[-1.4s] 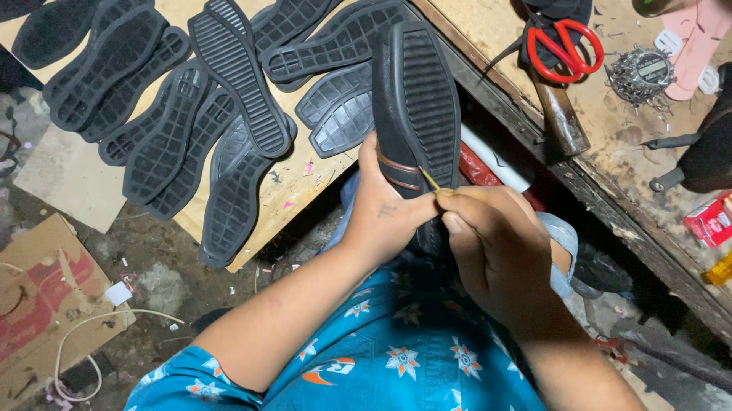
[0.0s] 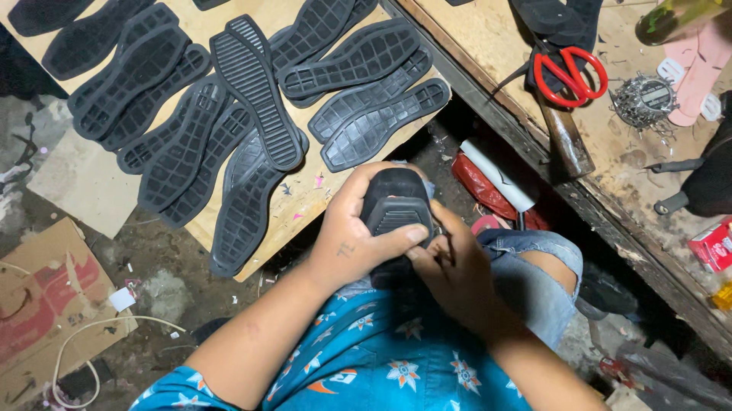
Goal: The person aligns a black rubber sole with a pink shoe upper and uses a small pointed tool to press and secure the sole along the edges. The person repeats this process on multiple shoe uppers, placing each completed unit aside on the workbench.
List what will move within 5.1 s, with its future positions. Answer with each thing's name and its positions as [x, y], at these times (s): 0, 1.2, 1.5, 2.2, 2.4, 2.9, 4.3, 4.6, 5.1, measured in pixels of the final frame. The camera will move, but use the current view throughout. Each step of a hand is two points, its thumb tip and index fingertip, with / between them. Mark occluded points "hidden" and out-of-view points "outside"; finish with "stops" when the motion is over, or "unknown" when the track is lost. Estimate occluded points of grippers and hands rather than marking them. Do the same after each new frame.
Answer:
black ribbed rubber sole: [400, 234] [374, 210] [384, 216] [422, 230] [421, 231] [414, 234] [354, 224] [355, 224] [339, 217]
black shoe upper with pink bottom: [396, 186] [361, 206] [367, 209] [424, 197] [422, 197] [408, 194] [354, 198] [358, 196] [360, 202]
thin yellow pointed tool: hidden [403, 246] [438, 218] [445, 224] [440, 220] [453, 215] [386, 217] [383, 212] [381, 223]
left hand: [419, 234]/[405, 176] [365, 159]/[365, 139] [381, 168]/[378, 148] [442, 232]/[435, 199] [443, 232]/[434, 197] [431, 223]/[421, 185] [332, 179]/[324, 161] [337, 184]/[327, 164] [309, 171]/[307, 156]
right hand: [415, 251]/[429, 207] [394, 254]/[400, 212] [422, 249]/[419, 212] [465, 258]/[463, 239] [459, 252]/[458, 233] [476, 241]/[471, 232] [394, 259]/[390, 235] [391, 251]/[389, 229] [388, 265]/[386, 239]

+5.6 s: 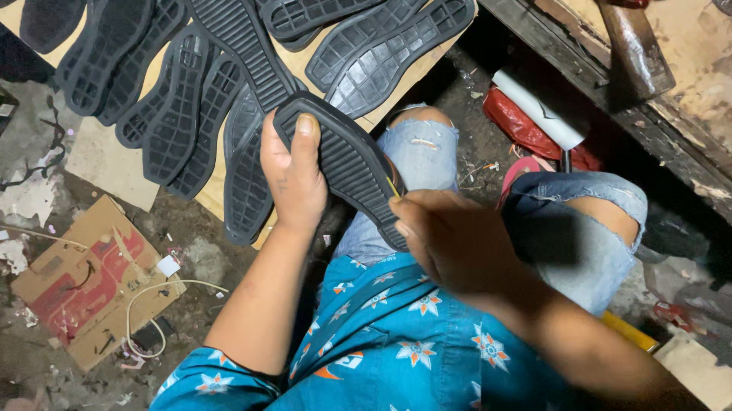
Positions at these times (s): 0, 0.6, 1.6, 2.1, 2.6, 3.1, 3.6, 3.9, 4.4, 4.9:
black ribbed rubber sole: [348, 171] [345, 167] [390, 126] [393, 123] [391, 127] [394, 130] [412, 135] [418, 126] [438, 123] [447, 122]
black shoe upper with pink bottom: [374, 160] [375, 159] [383, 165] [385, 166] [382, 167] [385, 170] [401, 181] [392, 130] [414, 122] [423, 126]
thin yellow pointed tool: [395, 190] [391, 186] [423, 182] [408, 172] [408, 176] [402, 175] [431, 180] [449, 183] [455, 176] [455, 163]
left hand: [306, 122]/[307, 107] [303, 117]/[308, 106] [372, 70]/[345, 85] [379, 70]/[357, 71] [383, 76]/[367, 67] [389, 79]/[367, 65] [416, 110]/[379, 109] [440, 133]/[401, 100] [461, 131]/[420, 100] [470, 137]/[426, 107]
right hand: [401, 229]/[398, 204] [396, 228]/[397, 199] [428, 194]/[418, 177] [426, 191]/[417, 175] [413, 193]/[404, 172] [416, 199]/[410, 182] [427, 191]/[420, 155] [445, 193]/[436, 161] [468, 187]/[465, 170] [459, 178]/[460, 163]

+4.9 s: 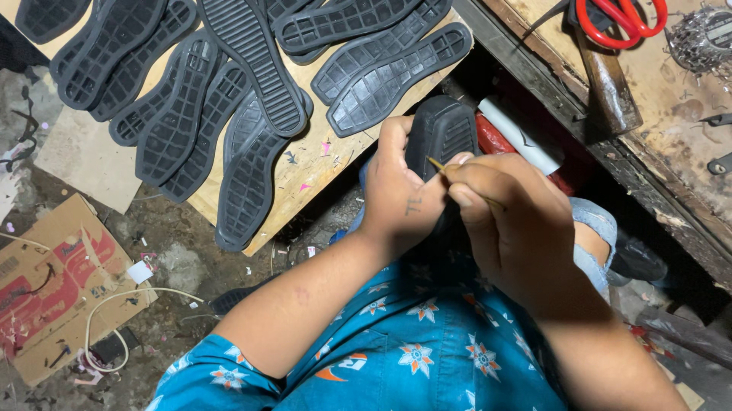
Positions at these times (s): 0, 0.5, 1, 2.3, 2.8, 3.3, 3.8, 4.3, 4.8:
black ribbed rubber sole: [455, 139] [457, 144] [458, 144] [423, 134] [404, 150] [369, 180] stops
black shoe upper with pink bottom: [423, 144] [428, 153] [430, 156] [379, 177] [303, 138] [644, 19] hidden hidden hidden
thin yellow pointed tool: [457, 178] [457, 157] [483, 163] [466, 187] [429, 192] outside hidden hidden hidden
left hand: [467, 157]/[427, 126] [468, 162]/[435, 138] [471, 169]/[440, 137] [376, 147]/[360, 115] [212, 84]/[220, 57] [406, 127]/[461, 78] [433, 286]/[502, 240] [449, 317]/[512, 272] [457, 318]/[507, 275]
right hand: [461, 192]/[463, 178] [475, 175]/[475, 166] [483, 166]/[485, 156] [431, 202]/[446, 163] [405, 198]/[405, 163] outside unknown

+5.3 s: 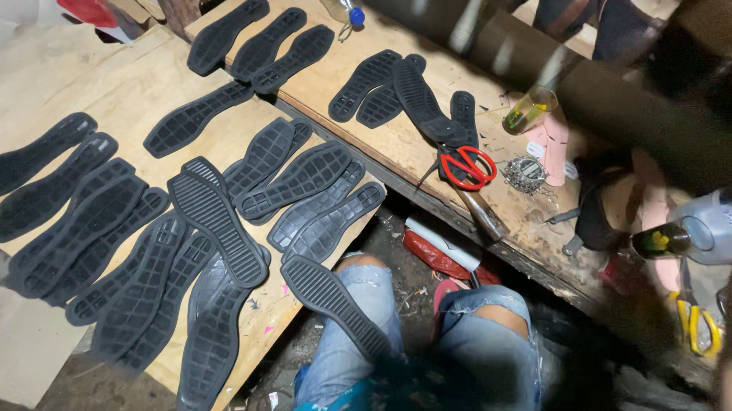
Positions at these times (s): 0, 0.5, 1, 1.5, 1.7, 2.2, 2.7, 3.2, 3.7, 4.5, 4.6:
black ribbed rubber sole: [334, 305] [334, 305] [334, 305] [334, 305] [334, 305] [314, 298] [323, 304] stops
thin yellow pointed tool: hidden [472, 307] [452, 315] [404, 299] [388, 294] [355, 284] [357, 227] [380, 206] hidden hidden hidden
black shoe upper with pink bottom: hidden [405, 217] [365, 241] [297, 344] [288, 360] [299, 373] [307, 367] [289, 343] [288, 299] [295, 292] [294, 291]
black ribbed rubber sole: [332, 225] [332, 225] [332, 225] [332, 225] [332, 225] [332, 225] [306, 232] [296, 235] [288, 327] [250, 365] [251, 360]
left hand: [384, 375]/[409, 345] [284, 296]/[297, 283] [330, 355]/[314, 357] [220, 333]/[253, 303] [247, 343]/[263, 321] [300, 384]/[300, 344] [301, 374]/[306, 338] [256, 324]/[262, 296] [270, 288]/[279, 259] [334, 291]/[308, 256] [334, 291]/[313, 258]
right hand: [635, 50]/[658, 43] [486, 253]/[456, 246] [450, 272]/[420, 270] [383, 325]/[361, 315] [380, 269]/[376, 263] [329, 293]/[330, 288] [352, 235]/[343, 208] [359, 217]/[361, 206] [339, 362]/[337, 320] [352, 354]/[351, 287] [351, 353]/[352, 283]

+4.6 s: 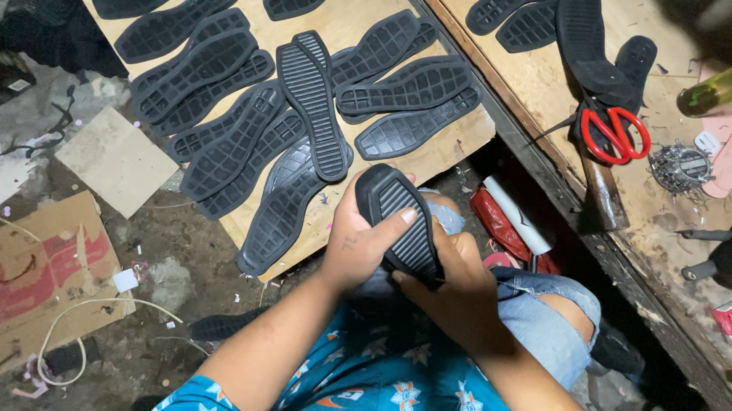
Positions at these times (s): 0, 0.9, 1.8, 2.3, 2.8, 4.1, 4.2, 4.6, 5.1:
black shoe upper with pink bottom: [368, 200] [384, 224] [402, 200] [407, 198] [452, 186] [411, 209] [410, 210] [410, 209] [405, 190]
black ribbed rubber sole: [406, 228] [396, 200] [418, 176] [422, 179] [425, 190] [445, 196] [445, 197] [447, 194] [442, 183]
left hand: [410, 214]/[397, 174] [380, 157]/[377, 143] [418, 162]/[399, 135] [444, 196]/[424, 173] [442, 213]/[439, 175] [468, 251]/[431, 173] [465, 252]/[430, 175] [461, 249]/[430, 168] [461, 223]/[430, 169]
right hand: [401, 279]/[426, 215] [426, 281]/[438, 244] [438, 275]/[466, 213] [441, 282]/[486, 222] [431, 293]/[484, 256] [446, 322]/[466, 271] [445, 321]/[466, 270] [444, 319]/[467, 267] [442, 300]/[474, 247]

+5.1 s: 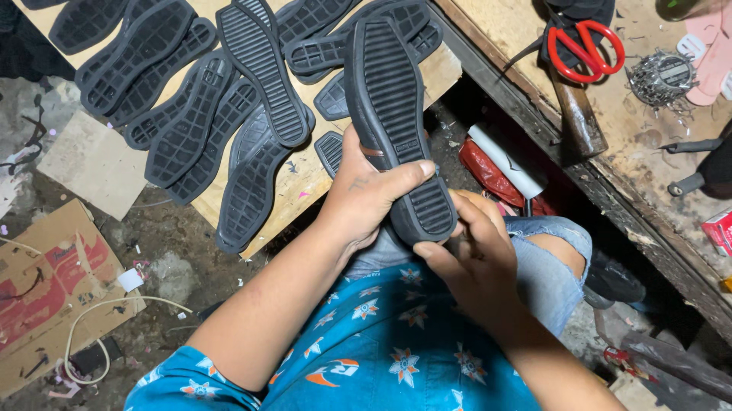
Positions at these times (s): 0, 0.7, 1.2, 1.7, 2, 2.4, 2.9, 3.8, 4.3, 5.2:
thin yellow pointed tool: hidden hidden [590, 210] [506, 214] [450, 217] [431, 208] [434, 222] [481, 221] [472, 229] [441, 234]
black shoe upper with pink bottom: [366, 143] [412, 141] [434, 205] [449, 207] [415, 166] [418, 165] [418, 169] [412, 137] [352, 143] [348, 135]
black ribbed rubber sole: [399, 128] [382, 137] [481, 203] [417, 175] [373, 142] [376, 145] [375, 143] [385, 131] [378, 131] [377, 121]
left hand: [426, 169]/[392, 118] [403, 176]/[402, 127] [453, 294]/[456, 175] [430, 256]/[432, 150] [404, 214]/[398, 137] [407, 216]/[390, 134] [405, 216]/[389, 132] [407, 154]/[405, 129] [400, 149]/[385, 122] [410, 147]/[373, 111]
right hand: [418, 250]/[444, 192] [459, 239]/[458, 206] [517, 180]/[546, 129] [576, 195]/[539, 164] [472, 261]/[473, 237] [443, 253]/[448, 231] [451, 256]/[451, 240] [467, 219]/[463, 217] [464, 227]/[459, 222] [430, 242]/[433, 227]

